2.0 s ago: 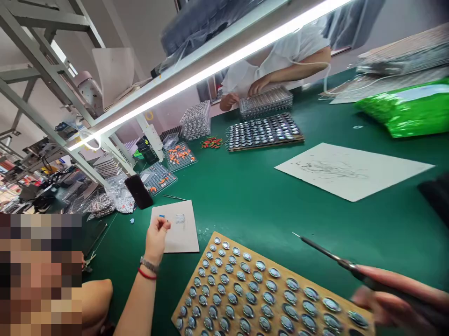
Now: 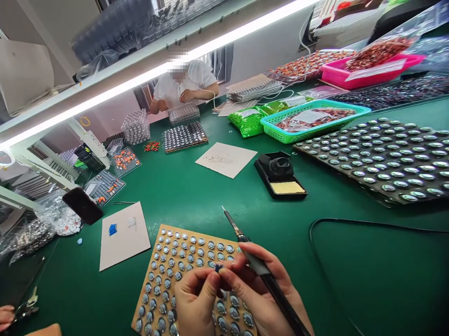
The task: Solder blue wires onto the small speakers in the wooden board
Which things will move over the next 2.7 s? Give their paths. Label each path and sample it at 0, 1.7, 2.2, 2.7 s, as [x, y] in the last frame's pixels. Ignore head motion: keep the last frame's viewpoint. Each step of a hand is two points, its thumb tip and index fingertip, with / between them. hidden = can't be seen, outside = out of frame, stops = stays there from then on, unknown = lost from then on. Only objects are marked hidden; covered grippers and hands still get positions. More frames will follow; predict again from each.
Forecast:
black and grey soldering iron: [261, 269] hidden hidden [251, 225]
small bunch of blue wires: [218, 268] [214, 262] [217, 265] [176, 259]
left hand: [216, 273]/[219, 275] [209, 262]/[211, 270] [208, 267]/[212, 275] [171, 260]/[174, 267]

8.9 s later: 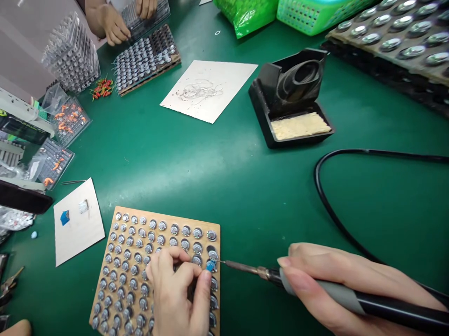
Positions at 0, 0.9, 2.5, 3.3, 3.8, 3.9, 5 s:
black and grey soldering iron: [340, 296] [347, 299] hidden [377, 252] [327, 252] [323, 252] [319, 259]
small bunch of blue wires: [210, 266] [210, 265] [210, 265] [218, 256] [209, 262] [203, 260] [204, 251]
left hand: [195, 269]/[204, 282] [194, 269]/[203, 280] [196, 268]/[203, 281] [203, 257]/[211, 267] [194, 264]/[203, 273] [192, 264]/[200, 271] [191, 251]/[196, 260]
right hand: [276, 263]/[283, 280] [285, 268]/[293, 286] unknown

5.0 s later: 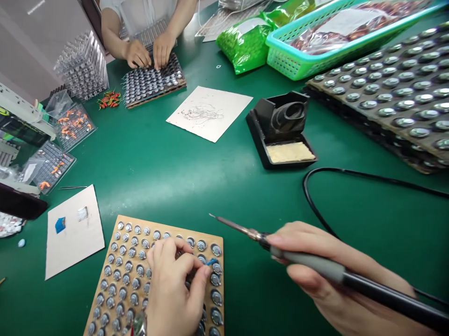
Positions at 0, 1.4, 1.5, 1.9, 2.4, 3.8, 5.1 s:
black and grey soldering iron: [326, 270] [325, 274] [326, 275] [330, 297] [367, 265] [291, 271] [275, 268]
small bunch of blue wires: [210, 263] [214, 260] [214, 260] [214, 260] [207, 263] [200, 257] [189, 255]
left hand: [197, 263]/[202, 273] [199, 261]/[205, 274] [199, 261]/[205, 274] [200, 261]/[205, 274] [197, 264]/[200, 277] [190, 259]/[194, 272] [179, 257]/[183, 271]
right hand: [282, 267]/[266, 251] [278, 253]/[281, 268] [276, 253]/[280, 269] [283, 272]/[278, 275] [295, 245]/[294, 243] [249, 248]/[263, 268] [237, 246]/[249, 268]

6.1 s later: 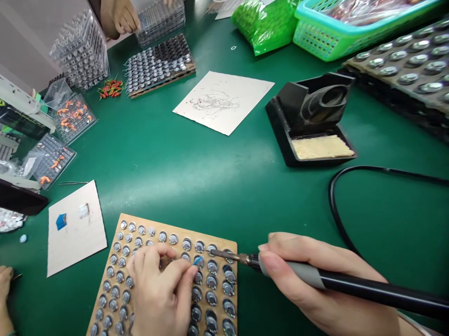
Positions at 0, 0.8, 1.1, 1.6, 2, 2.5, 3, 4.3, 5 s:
black and grey soldering iron: [309, 275] [301, 277] [299, 282] [290, 319] [332, 282] [279, 282] [273, 282] [249, 273] [238, 270]
small bunch of blue wires: [198, 262] [198, 259] [198, 260] [198, 259] [198, 261] [186, 258] [186, 257] [171, 252] [172, 251]
left hand: [180, 264]/[189, 270] [184, 262]/[192, 272] [184, 262]/[192, 271] [185, 261]/[192, 272] [184, 264]/[191, 272] [174, 259]/[180, 269] [175, 260]/[181, 270] [162, 254]/[167, 265] [163, 254]/[167, 264]
right hand: [254, 247]/[266, 268] [251, 249]/[263, 274] [249, 253]/[266, 280] [256, 292]/[245, 292] [273, 258]/[273, 260] [236, 253]/[248, 278] [230, 253]/[242, 273] [213, 248]/[223, 266] [207, 249]/[214, 264]

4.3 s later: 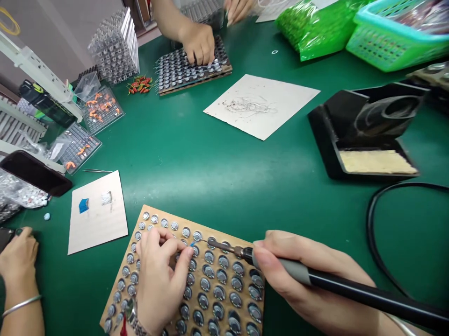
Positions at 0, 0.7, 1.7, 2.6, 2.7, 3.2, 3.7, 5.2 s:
black and grey soldering iron: [296, 272] [281, 268] [309, 270] [268, 263] [268, 262] [261, 262] [256, 262] [262, 267]
small bunch of blue wires: [193, 245] [194, 244] [190, 245] [177, 243] [175, 241] [178, 239] stops
left hand: [184, 245]/[187, 257] [184, 246]/[188, 256] [180, 247]/[183, 257] [169, 241]/[174, 245] [167, 240]/[172, 244] [167, 242]/[175, 243] stops
right hand: [252, 243]/[263, 263] [243, 244]/[251, 259] [262, 243]/[264, 255] [235, 243]/[237, 255] [234, 242]/[236, 254] [227, 240]/[232, 252] [226, 242]/[230, 252] [228, 247]/[231, 260]

